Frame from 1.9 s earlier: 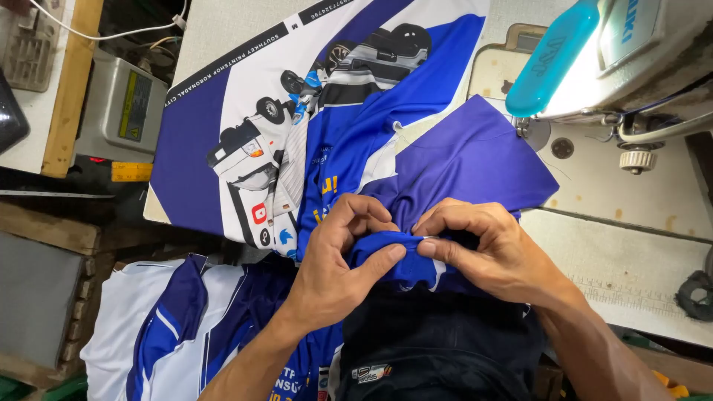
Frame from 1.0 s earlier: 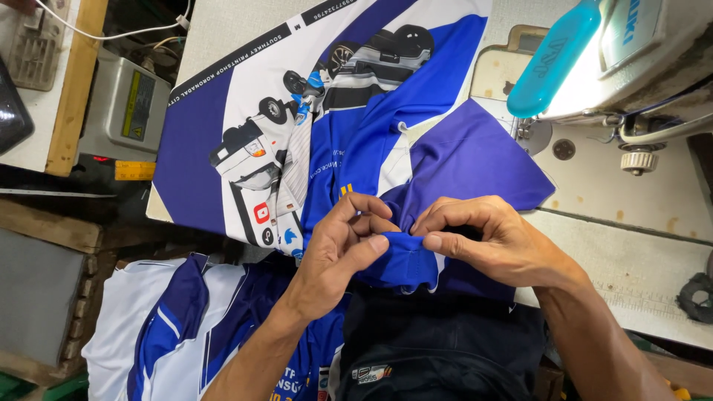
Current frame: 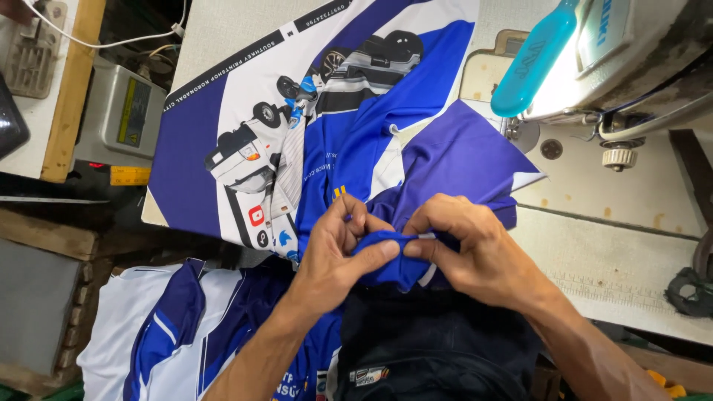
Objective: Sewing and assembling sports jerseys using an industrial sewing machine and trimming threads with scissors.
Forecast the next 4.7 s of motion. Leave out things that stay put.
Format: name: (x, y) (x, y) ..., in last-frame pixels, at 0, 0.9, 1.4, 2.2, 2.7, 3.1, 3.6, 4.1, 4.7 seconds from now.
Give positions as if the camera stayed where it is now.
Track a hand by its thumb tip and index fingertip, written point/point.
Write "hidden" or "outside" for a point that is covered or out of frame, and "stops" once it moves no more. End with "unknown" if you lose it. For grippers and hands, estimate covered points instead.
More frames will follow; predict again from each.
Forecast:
blue and white jersey with vehicle print: (340, 156) (318, 197) (161, 347) outside (139, 348) stops
blue and purple FGen jersey: (258, 312) (258, 312) (258, 312) (258, 312) outside outside outside (414, 286) (439, 253)
left hand: (394, 247)/(361, 230) (397, 298)/(417, 237) unknown
right hand: (404, 248)/(409, 241) (426, 304)/(406, 290) (480, 234)/(483, 219) (490, 225)/(491, 208) (478, 236)/(480, 220) (462, 264)/(466, 259) (317, 393)/(289, 366) (547, 251)/(553, 217) (563, 225)/(561, 231)

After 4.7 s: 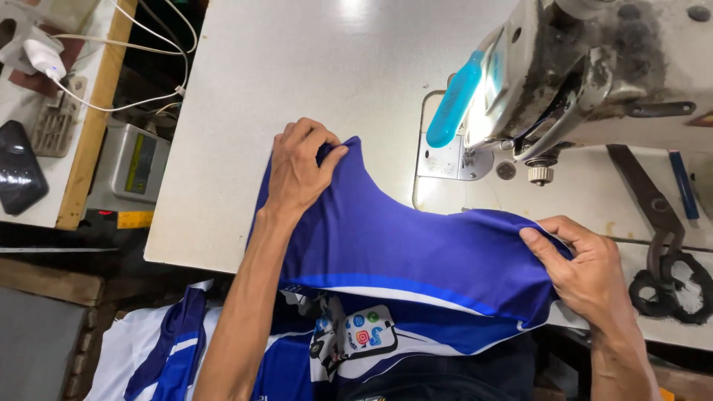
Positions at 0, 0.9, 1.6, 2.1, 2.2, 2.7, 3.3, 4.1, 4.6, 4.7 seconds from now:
blue and purple FGen jersey: (407, 262) (371, 299) (336, 374) (408, 277) (407, 270) (405, 260) (409, 266) (408, 277) stops
left hand: (342, 149)/(336, 146) (379, 266)/(374, 258) outside (327, 192)/(332, 194) (338, 195)/(342, 195) (357, 206)/(354, 199) (356, 209)/(358, 199) (350, 223)/(354, 217) stops
right hand: (525, 234)/(525, 239) (352, 342)/(362, 275) (390, 372)/(375, 354) (471, 234)/(465, 229) (465, 231)/(455, 221) (469, 227)/(471, 212) (467, 236)/(466, 227) (483, 264)/(486, 254) (484, 255)/(487, 247) (485, 254)/(487, 248)

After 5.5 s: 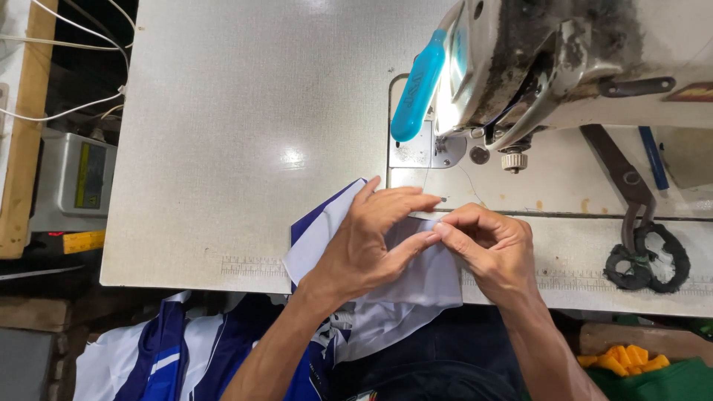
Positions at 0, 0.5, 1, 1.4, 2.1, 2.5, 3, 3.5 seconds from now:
blue and purple FGen jersey: (396, 290) (395, 292) (392, 301) (391, 309) (390, 309) (391, 307) (392, 304) (408, 271)
large scissors with wrapped black handles: (632, 182) (632, 182) (583, 166) (535, 267) (516, 263) (517, 260) (612, 176) (645, 192)
left hand: (437, 237)/(439, 200) (428, 241)/(430, 232) (416, 251)/(416, 249) (422, 266)/(422, 263) (423, 264)/(423, 260) (422, 262)/(422, 259) (416, 250)/(414, 248) (438, 164)/(425, 141)
right hand: (436, 226)/(437, 229) (466, 221)/(468, 212) (582, 178)/(587, 169) (489, 270)/(503, 281) (471, 266)/(493, 281) (470, 258)/(491, 282) (604, 183)/(578, 156) (458, 252)/(468, 263)

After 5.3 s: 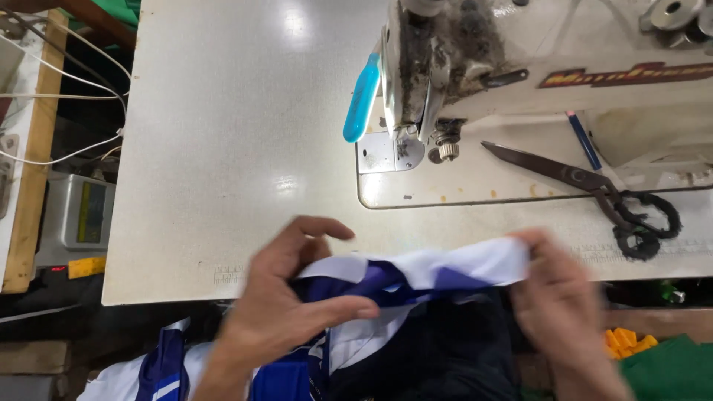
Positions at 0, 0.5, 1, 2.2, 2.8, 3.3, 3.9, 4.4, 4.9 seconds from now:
blue and purple FGen jersey: (396, 284) (409, 324) (424, 371) (402, 226) (392, 217) (392, 217) (442, 237) stops

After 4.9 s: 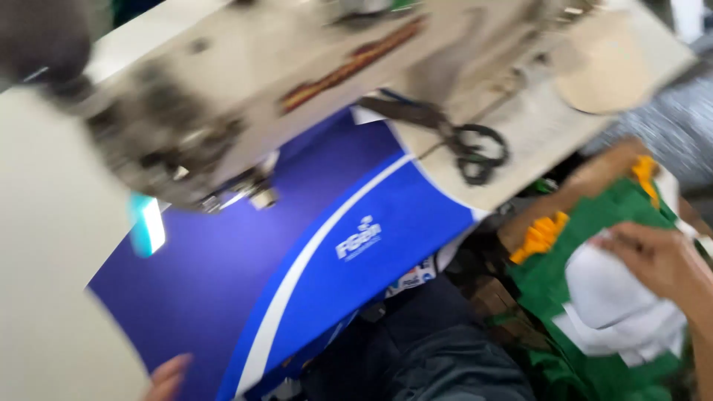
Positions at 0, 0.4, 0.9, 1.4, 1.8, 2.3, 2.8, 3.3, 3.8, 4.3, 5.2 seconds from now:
blue and purple FGen jersey: (273, 262) (273, 262) (273, 262) (273, 262) (273, 262) (273, 262) (273, 262) (273, 262) (273, 262) (268, 257) (290, 242)
white rectangular fabric strip: (607, 284) (365, 337) (279, 275) (297, 283) (293, 288) (289, 285) (288, 284) (289, 284) (291, 283) (286, 278) (295, 256)
right hand: (597, 249)/(605, 253) (333, 314)/(334, 297) (262, 207)/(280, 219) (286, 214)/(303, 221) (278, 216)/(293, 221) (279, 217)/(294, 219) (278, 217)/(293, 215) (276, 216)/(292, 212) (273, 217)/(289, 209) (284, 249)/(264, 212) (303, 230)/(287, 190)

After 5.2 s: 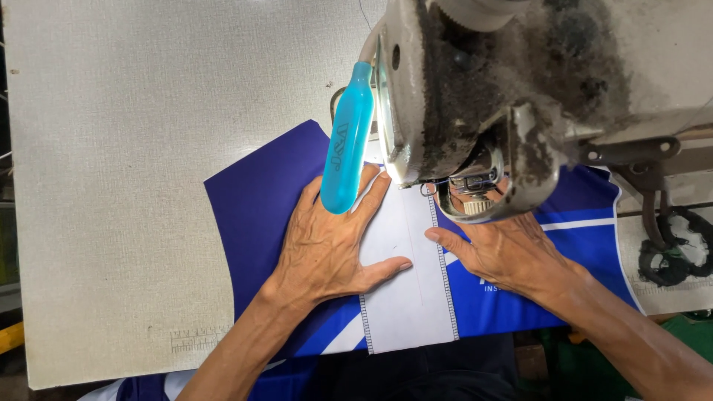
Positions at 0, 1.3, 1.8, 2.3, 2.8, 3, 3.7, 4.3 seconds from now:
blue and purple FGen jersey: (457, 273) (448, 254) (449, 255) (449, 259) (455, 263) (460, 267) (457, 265) (460, 271)
left hand: (408, 265)/(386, 176) (408, 260)/(385, 170) (407, 263)/(384, 171) (407, 264)/(387, 174) (334, 314)/(279, 253) (334, 316)/(280, 255) (333, 316)/(280, 255) (324, 321)/(276, 263)

